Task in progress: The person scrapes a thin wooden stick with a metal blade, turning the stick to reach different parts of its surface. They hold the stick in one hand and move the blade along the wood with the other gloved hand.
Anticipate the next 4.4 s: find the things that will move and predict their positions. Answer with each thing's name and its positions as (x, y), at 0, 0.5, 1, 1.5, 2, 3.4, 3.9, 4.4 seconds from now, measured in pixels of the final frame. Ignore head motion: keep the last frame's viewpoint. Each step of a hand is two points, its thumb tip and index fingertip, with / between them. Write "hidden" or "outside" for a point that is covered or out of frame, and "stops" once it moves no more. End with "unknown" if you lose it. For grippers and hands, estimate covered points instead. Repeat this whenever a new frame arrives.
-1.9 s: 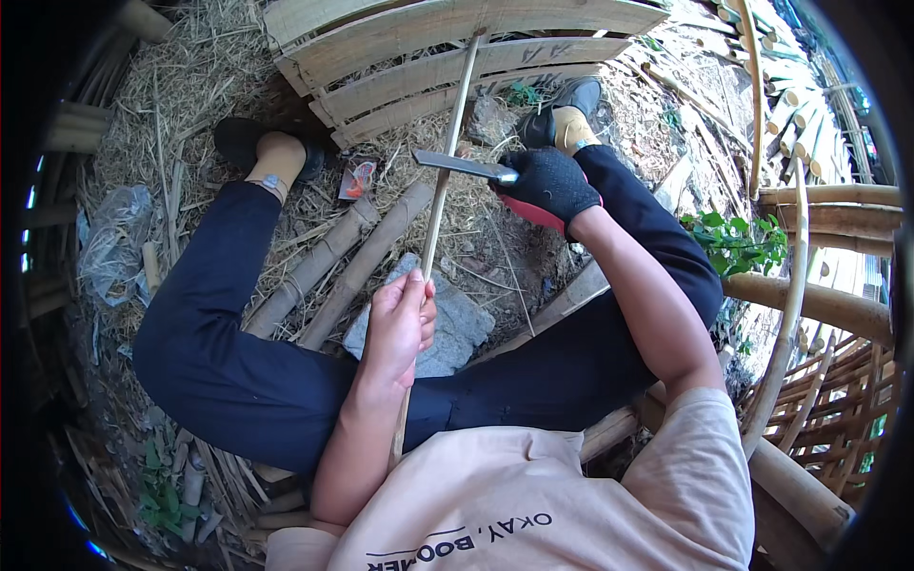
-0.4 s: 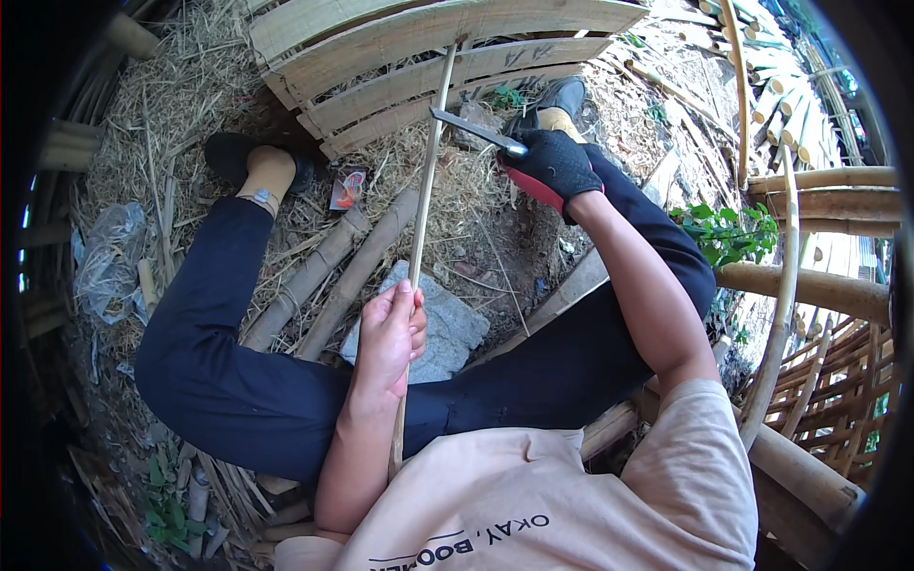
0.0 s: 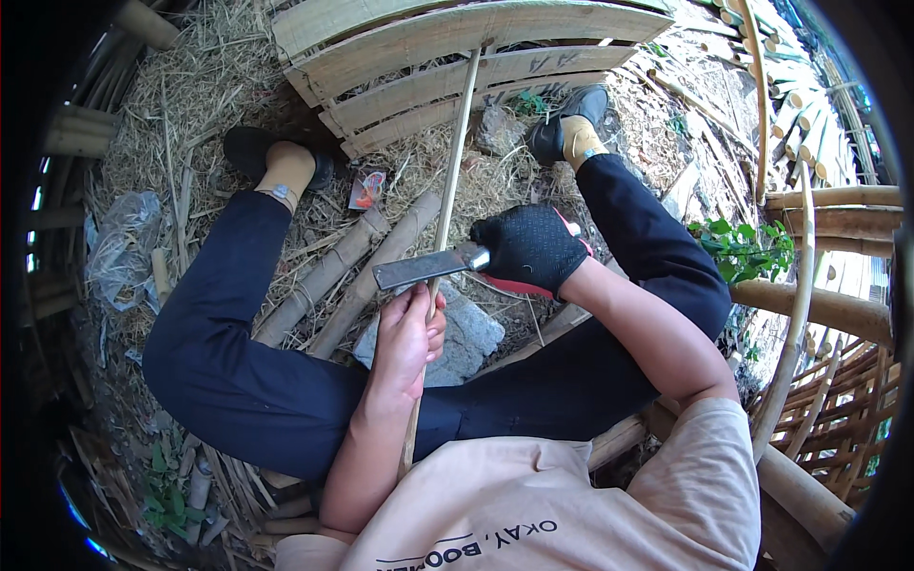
metal blade with handle: (448, 263) (461, 215) (487, 178) (468, 185) (486, 185) (463, 225) (482, 179) (471, 207)
right hand: (490, 260)/(490, 249) (499, 218)/(500, 210) (508, 192)/(519, 187) (505, 201)/(507, 196) (507, 199)/(517, 193) (489, 232)/(495, 221) (508, 195)/(515, 188) (490, 218)/(498, 208)

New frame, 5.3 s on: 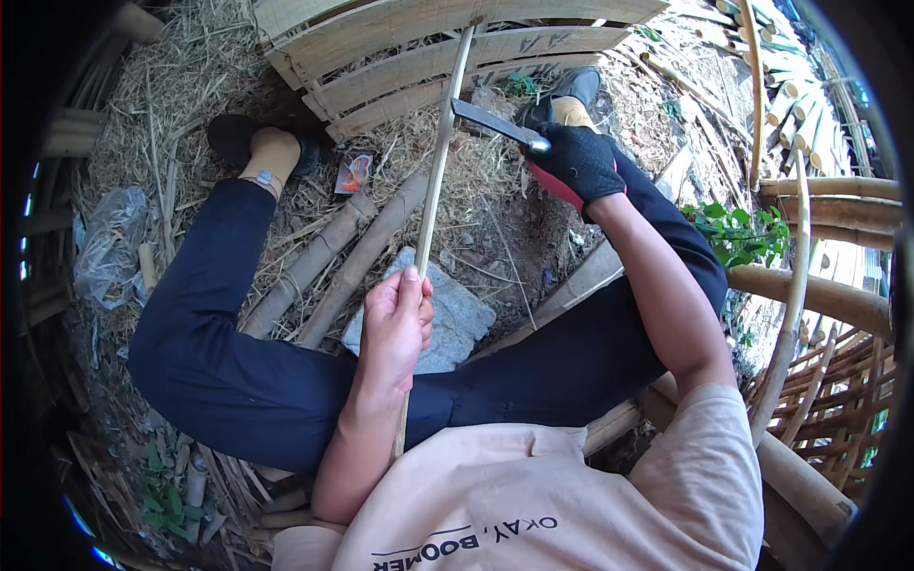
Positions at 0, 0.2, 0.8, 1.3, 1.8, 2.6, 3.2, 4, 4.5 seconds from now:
metal blade with handle: (511, 131) (448, 204) (457, 194) (458, 213) (475, 166) (480, 150) (449, 234) (505, 134) (456, 198)
right hand: (529, 150)/(535, 145) (475, 209)/(482, 195) (501, 193)/(501, 188) (493, 216)/(498, 202) (508, 179)/(515, 173) (516, 165)/(518, 160) (481, 240)/(488, 223) (533, 153)/(539, 152) (487, 209)/(491, 202)

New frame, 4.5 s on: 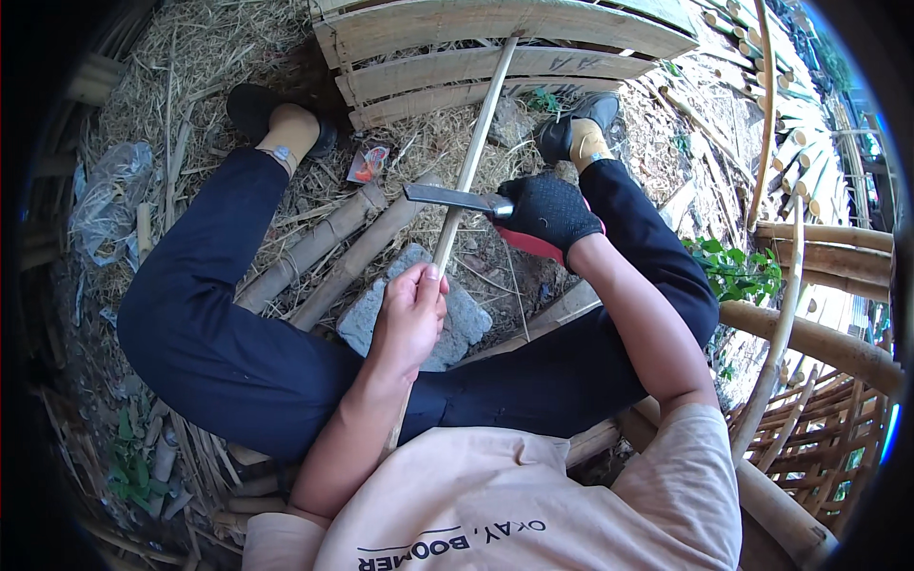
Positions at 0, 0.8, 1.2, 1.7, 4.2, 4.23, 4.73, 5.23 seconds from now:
metal blade with handle: (473, 201) (506, 166) (468, 209) (549, 132) (524, 155) (526, 155) (453, 233) (495, 163)
right hand: (502, 217)/(505, 210) (527, 186)/(536, 182) (502, 222)/(509, 211) (560, 173)/(569, 162) (541, 174)/(550, 174) (538, 177)/(548, 177) (480, 248)/(485, 233) (515, 183)/(526, 180)

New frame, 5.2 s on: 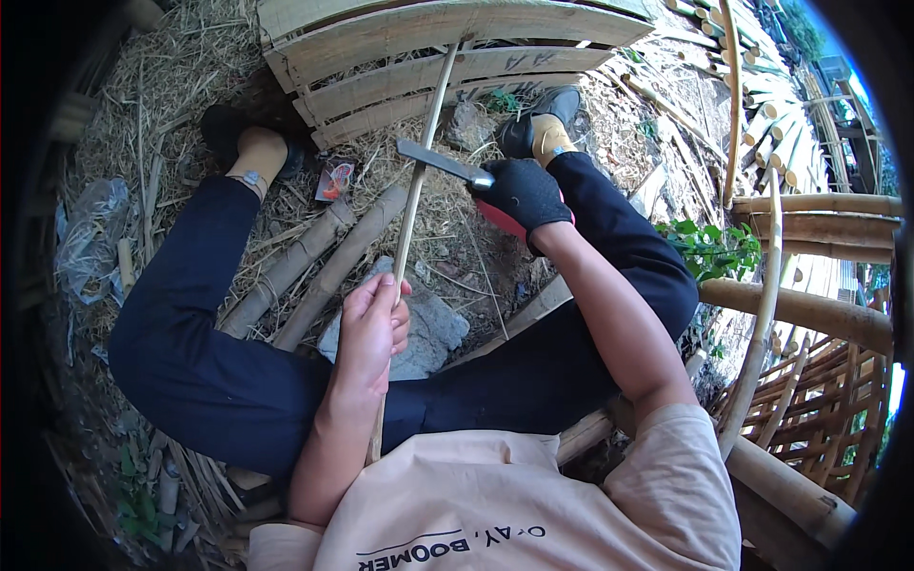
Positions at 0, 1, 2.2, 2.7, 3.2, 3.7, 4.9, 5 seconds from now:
metal blade with handle: (457, 168) (457, 169) (439, 188) (462, 144) (428, 188) (471, 147) (428, 251) (424, 251)
right hand: (479, 187)/(490, 183) (479, 190)/(485, 186) (465, 199)/(473, 195) (477, 176)/(482, 171) (475, 195)/(472, 188) (491, 174)/(503, 170) (456, 259)/(465, 244) (458, 262)/(464, 250)

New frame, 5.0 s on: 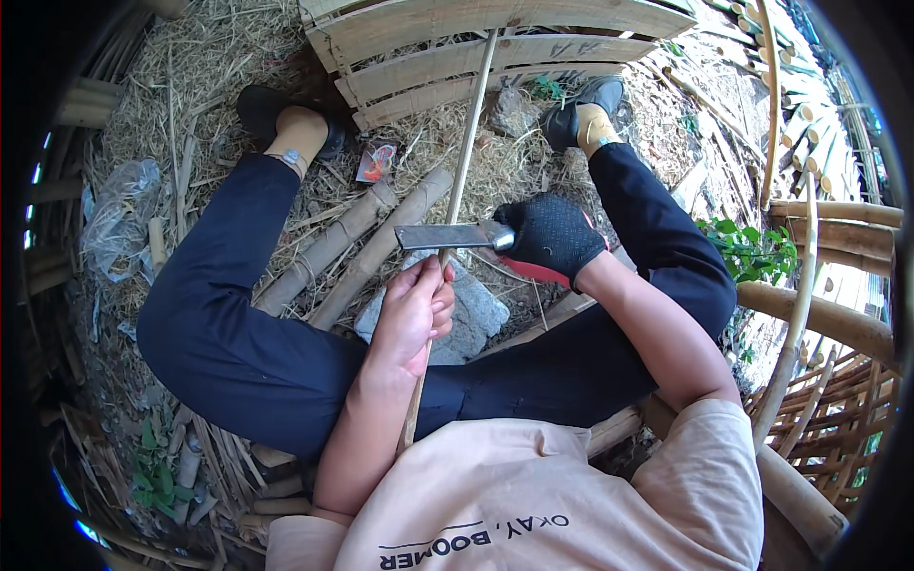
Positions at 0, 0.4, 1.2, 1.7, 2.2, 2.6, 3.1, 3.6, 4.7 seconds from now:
metal blade with handle: (468, 236) (483, 196) (479, 221) (481, 227) (485, 197) (489, 222) (469, 248) (504, 198) (473, 249)
right hand: (502, 247)/(508, 235) (517, 213)/(521, 206) (514, 227)/(514, 215) (505, 238)/(513, 228) (519, 218)/(519, 208) (511, 232)/(520, 221) (508, 245)/(515, 234) (526, 211)/(533, 202) (501, 248)/(508, 234)

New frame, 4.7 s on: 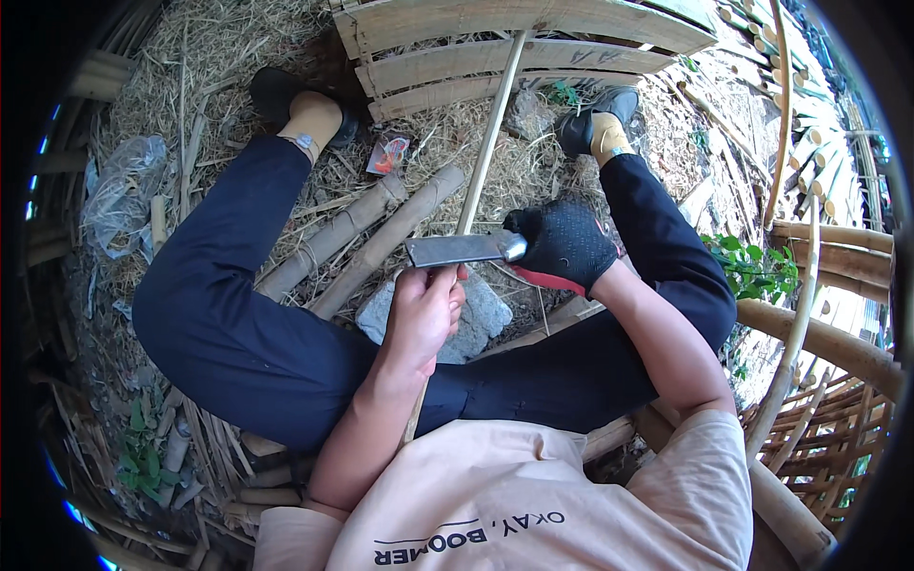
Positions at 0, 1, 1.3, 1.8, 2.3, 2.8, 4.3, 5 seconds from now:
metal blade with handle: (481, 248) (484, 230) (527, 179) (473, 245) (510, 208) (475, 228) (488, 200) (520, 154)
left hand: (450, 252)/(462, 277) (448, 258)/(461, 280) (448, 257)/(465, 281) (447, 254)/(455, 274) (453, 257)/(466, 280) (447, 262)/(457, 278) (430, 253)/(447, 271) (442, 254)/(455, 277)
right hand: (509, 249)/(517, 236) (523, 227)/(526, 216) (549, 197)/(555, 191) (520, 246)/(514, 235) (538, 220)/(544, 210) (518, 233)/(520, 221) (513, 223)/(527, 207) (544, 182)/(550, 176)

